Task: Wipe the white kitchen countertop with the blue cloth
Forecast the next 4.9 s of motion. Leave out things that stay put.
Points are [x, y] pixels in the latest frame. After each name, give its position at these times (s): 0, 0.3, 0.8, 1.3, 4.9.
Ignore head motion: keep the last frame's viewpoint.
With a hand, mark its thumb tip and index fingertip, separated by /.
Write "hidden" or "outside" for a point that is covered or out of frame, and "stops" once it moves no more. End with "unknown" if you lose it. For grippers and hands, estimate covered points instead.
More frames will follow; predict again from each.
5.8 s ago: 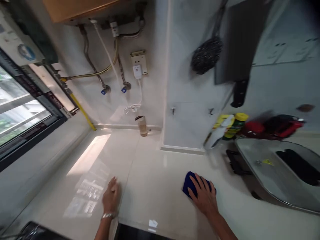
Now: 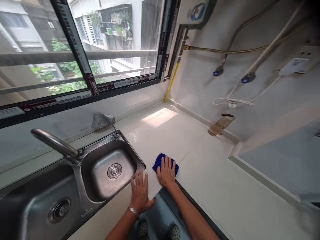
blue cloth: [165, 165] [161, 175] [143, 149] [125, 128] outside
left hand: [153, 197]/[147, 174] [143, 207]/[141, 186] outside outside unknown
right hand: [159, 168]/[163, 158] [158, 181]/[155, 168] [141, 154]/[140, 145] [121, 131]/[121, 126] outside

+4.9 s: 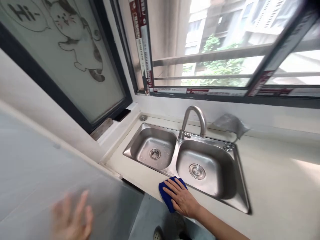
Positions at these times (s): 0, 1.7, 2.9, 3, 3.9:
blue cloth: [171, 192] [247, 141] [180, 184] [171, 176] [175, 146]
right hand: [173, 202]/[162, 189] [240, 142]/[240, 137] [177, 187]/[174, 176] [170, 176]/[167, 170] [175, 144]/[173, 141]

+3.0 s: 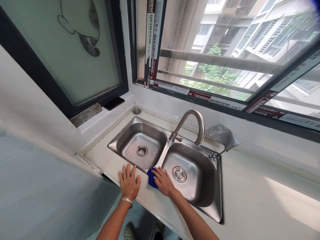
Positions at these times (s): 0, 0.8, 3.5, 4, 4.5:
blue cloth: [155, 177] [164, 147] [235, 150] [251, 162] [243, 206]
right hand: [154, 177]/[152, 171] [164, 145]/[163, 142] [226, 147]/[229, 144] [244, 161]/[250, 158] [234, 208]/[240, 197]

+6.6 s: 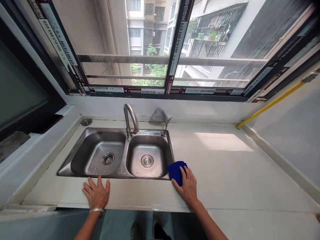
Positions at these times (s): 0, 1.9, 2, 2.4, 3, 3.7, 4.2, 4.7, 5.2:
blue cloth: [178, 172] [152, 147] [153, 146] [155, 147] [145, 168] [148, 170] [155, 172] [169, 185] [209, 184]
left hand: [106, 182]/[99, 177] [158, 138]/[159, 140] [158, 139]/[159, 141] [156, 144]/[158, 143] [143, 154]/[146, 159] [142, 164]/[146, 161] [149, 162]/[152, 162] [158, 176]/[161, 172] [193, 166]/[196, 167]
right hand: [175, 179]/[181, 168] [146, 154]/[150, 152] unknown

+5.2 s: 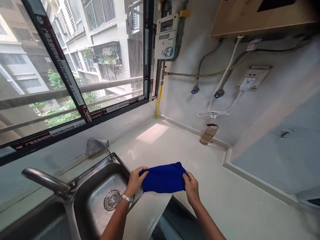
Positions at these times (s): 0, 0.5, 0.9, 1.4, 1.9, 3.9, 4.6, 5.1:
blue cloth: [163, 179] [165, 181] [165, 180] [161, 181] [164, 180] [177, 142] [182, 154] [173, 132]
left hand: [147, 174]/[150, 173] [154, 178]/[157, 177] [150, 177]/[151, 173] [150, 177]/[149, 176] [150, 176]/[150, 174] [141, 168]/[137, 164] [137, 164]/[131, 161] unknown
right hand: [182, 174]/[180, 170] [173, 171]/[171, 167] [179, 164]/[175, 166] [171, 173]/[171, 168] [182, 164]/[179, 166] [172, 142]/[172, 137] [181, 154]/[181, 147] [170, 132]/[173, 128]

